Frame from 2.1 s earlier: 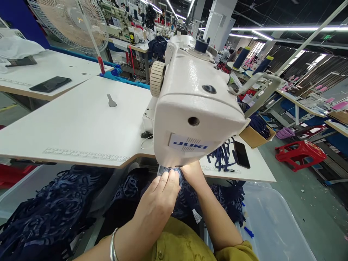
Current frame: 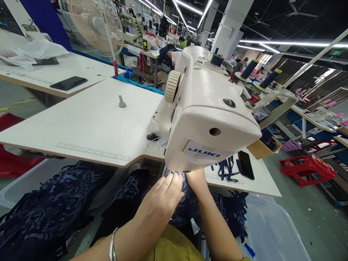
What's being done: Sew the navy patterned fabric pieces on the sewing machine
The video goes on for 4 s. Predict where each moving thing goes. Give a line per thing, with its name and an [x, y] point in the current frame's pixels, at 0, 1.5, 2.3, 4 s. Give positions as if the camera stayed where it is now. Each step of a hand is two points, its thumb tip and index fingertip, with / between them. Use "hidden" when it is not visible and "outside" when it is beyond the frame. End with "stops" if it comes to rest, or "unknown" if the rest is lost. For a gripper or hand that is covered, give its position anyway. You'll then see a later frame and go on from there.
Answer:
navy patterned fabric piece: [184, 199] [180, 211] [167, 217] [173, 206]
narrow navy strap: hidden [199, 178] [196, 210] hidden
left hand: [182, 191]/[183, 178] [177, 195]/[179, 183] [170, 199]/[174, 195] [134, 184]/[131, 180]
right hand: [183, 163]/[176, 159] [191, 184]/[189, 185] [182, 220]/[177, 223] [250, 184]/[246, 182]

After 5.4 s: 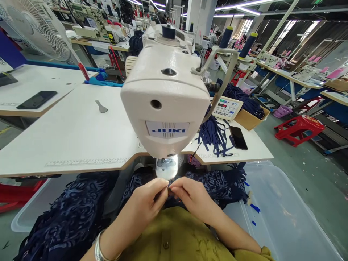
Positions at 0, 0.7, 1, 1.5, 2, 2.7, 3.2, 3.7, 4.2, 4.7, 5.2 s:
navy patterned fabric piece: [170, 197] [167, 197] [167, 196] [171, 197] [169, 199] [169, 200] [168, 184] [175, 182] stops
narrow navy strap: hidden [177, 188] [182, 185] [175, 181] [187, 181] [189, 173] [181, 159] hidden hidden hidden hidden
left hand: [168, 190]/[167, 196] [170, 198]/[174, 204] [169, 192]/[168, 193] [172, 191]/[172, 192] [173, 190]/[176, 186] [171, 191]/[174, 188] [164, 189]/[171, 178] [169, 179]/[173, 169] [170, 177]/[175, 170] [170, 176]/[172, 165] [169, 176]/[170, 164]
right hand: [174, 188]/[169, 189] [178, 180]/[175, 183] [175, 188]/[173, 176] [182, 175]/[180, 176] [175, 188]/[175, 185] [175, 185]/[174, 187] [172, 167]/[172, 161] [177, 154]/[176, 154] [173, 151]/[170, 155] [173, 152]/[166, 152] [178, 151]/[177, 150]

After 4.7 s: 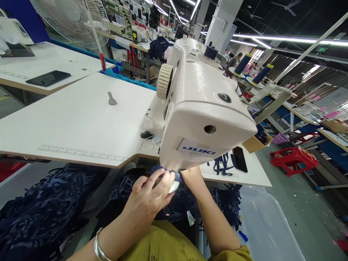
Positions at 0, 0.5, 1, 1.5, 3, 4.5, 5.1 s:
navy patterned fabric piece: [178, 199] [176, 199] [171, 201] [138, 207] [175, 211] [178, 199] [178, 197]
left hand: [172, 188]/[176, 177] [171, 188]/[174, 176] [171, 189]/[178, 177] [109, 195]/[108, 198] [173, 223]/[176, 195] [162, 187]/[174, 175] [161, 187]/[173, 176]
right hand: [178, 162]/[171, 161] [183, 162]/[181, 160] [172, 175]/[170, 174] unknown

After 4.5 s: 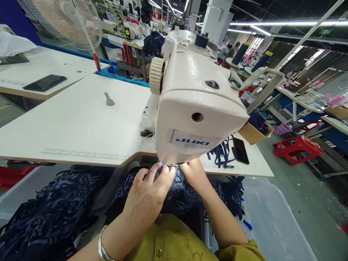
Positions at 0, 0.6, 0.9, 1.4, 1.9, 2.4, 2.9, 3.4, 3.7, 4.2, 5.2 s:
navy patterned fabric piece: [179, 192] [179, 191] [176, 191] [179, 191] [178, 192] [178, 191] [178, 190] [177, 190] [178, 189] [192, 199] [184, 192]
left hand: [163, 181]/[174, 170] [162, 181]/[173, 170] [160, 180]/[172, 170] [176, 184]/[175, 170] [162, 189]/[178, 176] [163, 186]/[175, 172] [164, 185]/[175, 172] [156, 186]/[171, 173] [158, 187]/[173, 173] [181, 208]/[180, 187] [175, 191]/[178, 178]
right hand: [182, 160]/[178, 156] [181, 160]/[177, 159] [181, 160]/[176, 160] [182, 159]/[179, 158] [180, 165]/[182, 164] [182, 163]/[182, 163] [182, 162]/[181, 161] [181, 159]/[181, 158] [180, 165]/[180, 174] [203, 177]/[204, 174] [206, 157]/[206, 162]

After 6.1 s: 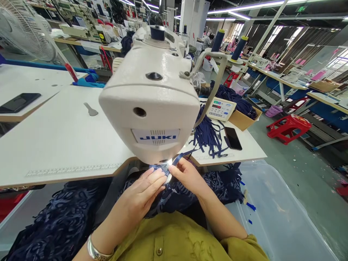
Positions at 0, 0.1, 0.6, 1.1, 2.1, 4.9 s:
navy patterned fabric piece: [169, 192] [169, 192] [169, 189] [172, 188] [171, 193] [163, 208]
left hand: [160, 190]/[168, 178] [160, 189]/[168, 179] [165, 184]/[169, 173] [166, 179]/[168, 170] [166, 182]/[165, 170] [142, 231]/[156, 204]
right hand: [169, 168]/[169, 168] [169, 168]/[168, 168] [169, 156]/[167, 156] [166, 153]/[164, 153] [165, 155]/[162, 155] [178, 225]/[180, 227]

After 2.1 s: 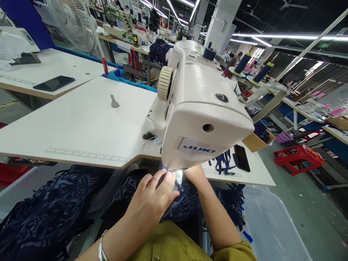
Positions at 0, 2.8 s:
navy patterned fabric piece: [181, 202] [171, 216]
left hand: [177, 188]/[177, 175] [150, 236]/[164, 209]
right hand: [177, 160]/[174, 160] [184, 238]/[184, 242]

